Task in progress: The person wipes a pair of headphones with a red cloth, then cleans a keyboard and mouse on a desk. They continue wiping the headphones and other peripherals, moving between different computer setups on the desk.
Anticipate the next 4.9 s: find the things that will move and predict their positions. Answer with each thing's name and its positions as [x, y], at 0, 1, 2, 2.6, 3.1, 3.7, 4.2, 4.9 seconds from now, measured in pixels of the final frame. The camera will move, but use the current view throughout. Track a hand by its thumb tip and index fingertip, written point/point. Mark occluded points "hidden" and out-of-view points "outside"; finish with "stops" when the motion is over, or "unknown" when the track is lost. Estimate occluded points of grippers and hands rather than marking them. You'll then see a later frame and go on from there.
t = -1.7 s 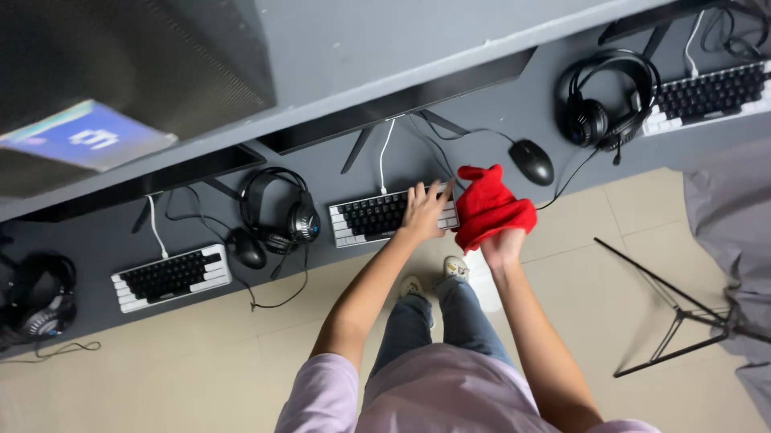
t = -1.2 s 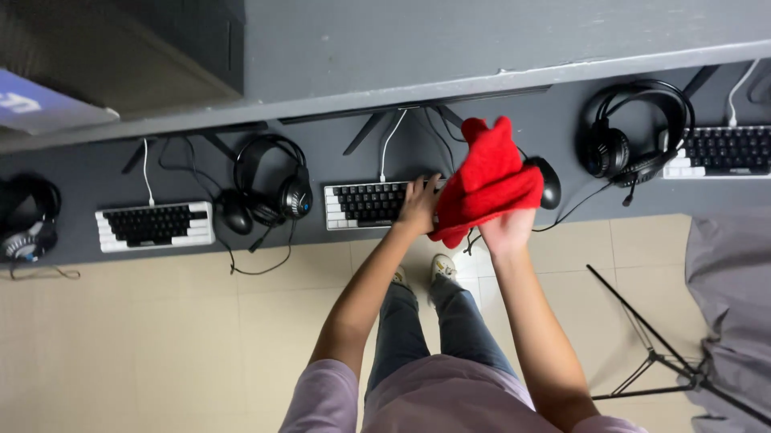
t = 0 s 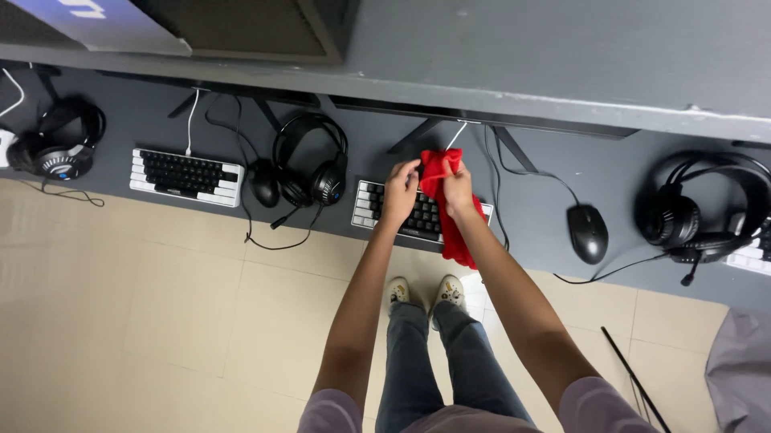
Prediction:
red cloth: [451, 198] [457, 214] [483, 210] [490, 238] [522, 282] [542, 309] [582, 331] [583, 339]
left hand: [416, 172]/[418, 161] [428, 137]/[432, 125] [479, 174]/[478, 170] [489, 162]/[490, 162] [528, 224]/[528, 227] [540, 217]/[545, 214] [579, 288]/[594, 280] [569, 293]/[573, 291]
right hand: [443, 160]/[439, 153] [439, 173]/[448, 166] [487, 135]/[480, 134] [499, 199]/[491, 200] [534, 259]/[522, 259] [565, 299]/[551, 296] [585, 319]/[571, 315] [591, 329]/[578, 322]

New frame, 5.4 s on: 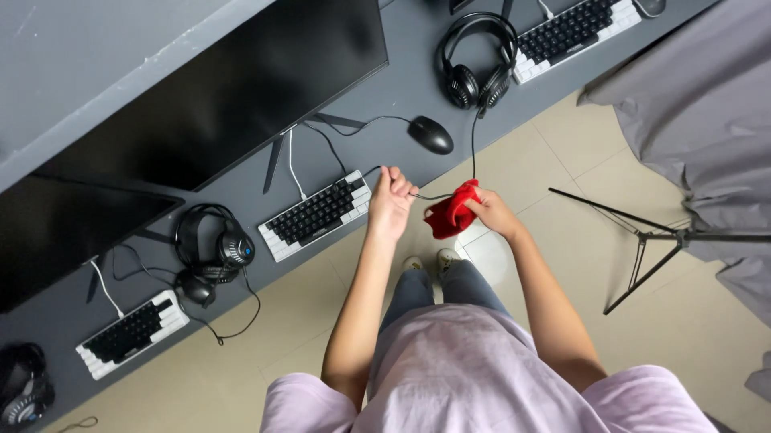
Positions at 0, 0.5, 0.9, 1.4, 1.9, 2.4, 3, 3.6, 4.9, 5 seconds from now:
red cloth: [453, 210] [483, 207] [461, 211] [467, 186] [474, 171] [470, 149] [474, 141] [491, 148] [404, 135] [396, 140]
left hand: [383, 167]/[393, 179] [393, 160]/[402, 188] [419, 169]/[420, 198] [442, 181]/[441, 200] [446, 167]/[439, 143] [478, 151]/[470, 154] [480, 185]/[475, 184] [440, 181]/[437, 179] [354, 135]/[348, 133] [350, 135]/[333, 134]
right hand: [464, 199]/[455, 199] [517, 200]/[500, 188] [473, 198]/[464, 186] [482, 175]/[476, 169] [487, 154]/[476, 157] [481, 133]/[469, 137] [486, 108]/[479, 112] [517, 124]/[498, 128] [402, 117]/[382, 122] [400, 114]/[382, 119]

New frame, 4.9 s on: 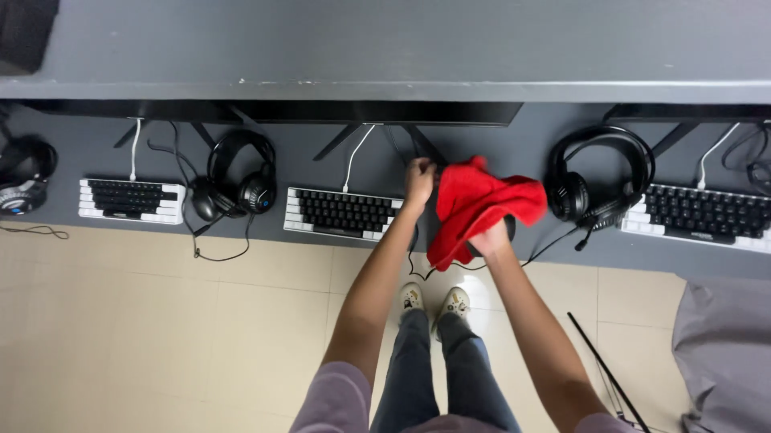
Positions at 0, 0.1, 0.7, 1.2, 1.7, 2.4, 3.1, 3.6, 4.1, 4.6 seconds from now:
red cloth: [479, 207] [469, 204] [453, 192] [431, 198] [427, 212] [445, 216] [464, 224] [500, 228] [483, 225] [473, 239]
left hand: [433, 164]/[430, 158] [430, 159]/[416, 148] [426, 167]/[431, 168] [404, 174]/[406, 174] [411, 149]/[408, 148] [440, 173]/[442, 178] [470, 194]/[473, 189] [466, 194]/[470, 190] [470, 195]/[476, 191] [458, 205]/[464, 198]
right hand: [490, 190]/[468, 181] [489, 184]/[470, 175] [464, 142]/[459, 143] [415, 133]/[409, 131] [423, 180]/[414, 180] [455, 196]/[448, 193] [474, 211]/[470, 204] [523, 222]/[514, 211] [477, 233]/[474, 223] [490, 215]/[482, 214]

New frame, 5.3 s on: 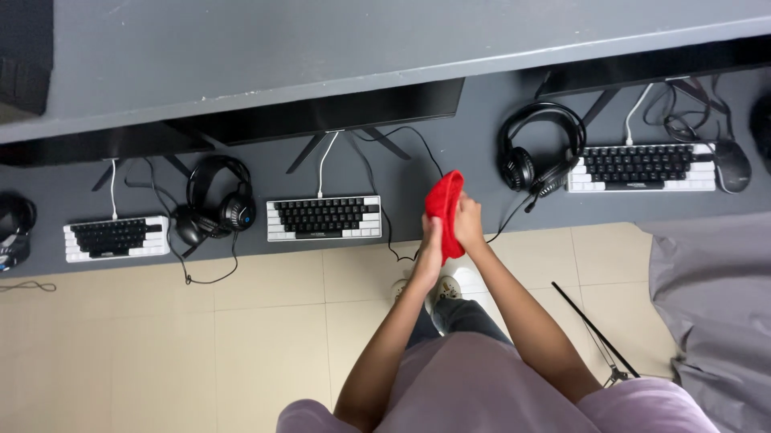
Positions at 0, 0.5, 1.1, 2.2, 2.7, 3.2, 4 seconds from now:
red cloth: [446, 212] [457, 203] [435, 215] [413, 245] [448, 263] [462, 273] [540, 264]
black wired mouse: hidden [437, 204] hidden [407, 223] [418, 233] [421, 220] [420, 212]
left hand: [438, 217]/[434, 205] [452, 220]/[440, 194] [416, 200]/[421, 196] [398, 213]/[420, 213] [402, 214]/[422, 216] [426, 212]/[411, 201] [452, 192]/[444, 174]
right hand: [451, 198]/[449, 196] [450, 187]/[465, 165] [426, 209]/[426, 197] [412, 232]/[420, 211] [422, 255]/[435, 233] [465, 263]/[469, 247] [554, 254]/[552, 235]

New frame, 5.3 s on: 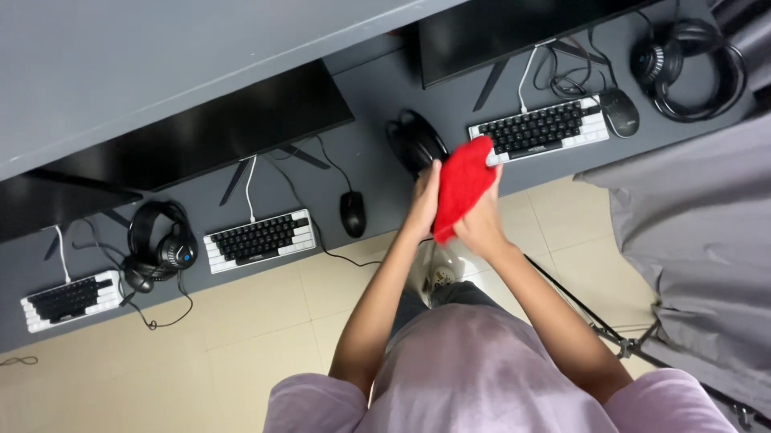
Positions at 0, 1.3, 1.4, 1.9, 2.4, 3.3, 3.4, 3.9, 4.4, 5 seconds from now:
red cloth: [464, 185] [483, 182] [485, 185] [494, 216] [489, 193] [487, 228] [470, 233] [442, 189] [448, 200] [457, 224]
black headphones: [420, 148] [462, 236] [456, 233] [456, 189] [432, 183] [444, 186] [450, 186] [500, 207] [509, 210] [446, 171]
left hand: [441, 166]/[453, 168] [472, 260]/[474, 228] [462, 252]/[468, 222] [433, 207]/[437, 179] [476, 213]/[460, 180] [456, 213]/[449, 191] [447, 210]/[441, 187] [482, 242]/[474, 222] [493, 248]/[467, 236] [422, 174]/[422, 178]
right hand: [445, 199]/[444, 172] [482, 156]/[469, 164] [490, 160]/[475, 165] [489, 198]/[467, 191] [482, 183]/[479, 189] [466, 216]/[455, 203] [470, 206]/[458, 200] [451, 230]/[441, 218] [450, 218]/[455, 200] [438, 240]/[447, 211]

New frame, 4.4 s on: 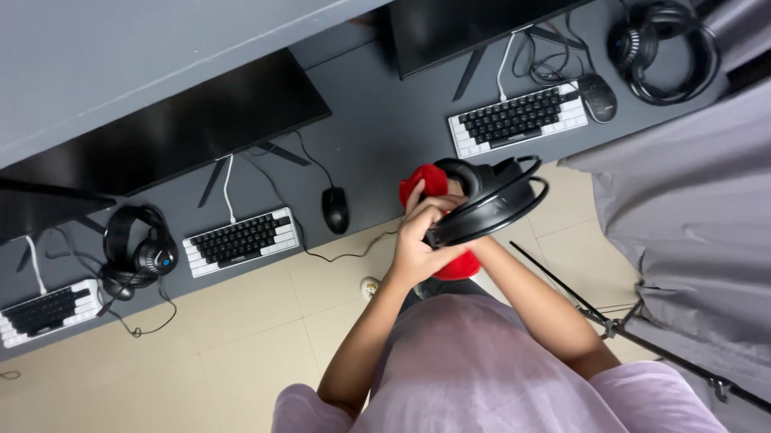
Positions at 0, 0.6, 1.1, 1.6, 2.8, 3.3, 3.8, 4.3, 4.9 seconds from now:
red cloth: [428, 192] [433, 218] [472, 227] [433, 233] [383, 227] [371, 234] [428, 246] [401, 226] [413, 213]
black headphones: [482, 202] [421, 164] [434, 184] [367, 182] [385, 190] [400, 203] [379, 207] [370, 240] [376, 244]
left hand: [468, 241]/[441, 230] [397, 168]/[397, 172] [384, 193]/[407, 195] [329, 195]/[347, 190] [333, 200]/[345, 182] [359, 213]/[356, 187] [357, 216]/[354, 201] [364, 256]/[359, 231] [368, 265]/[368, 238]
right hand: [430, 211]/[435, 192] [415, 235]/[423, 205] [489, 192]/[468, 180] [471, 239]/[445, 207] [359, 245]/[358, 234] [362, 228]/[363, 224] [440, 258]/[454, 237] [393, 238]/[393, 231] [421, 215]/[418, 215]

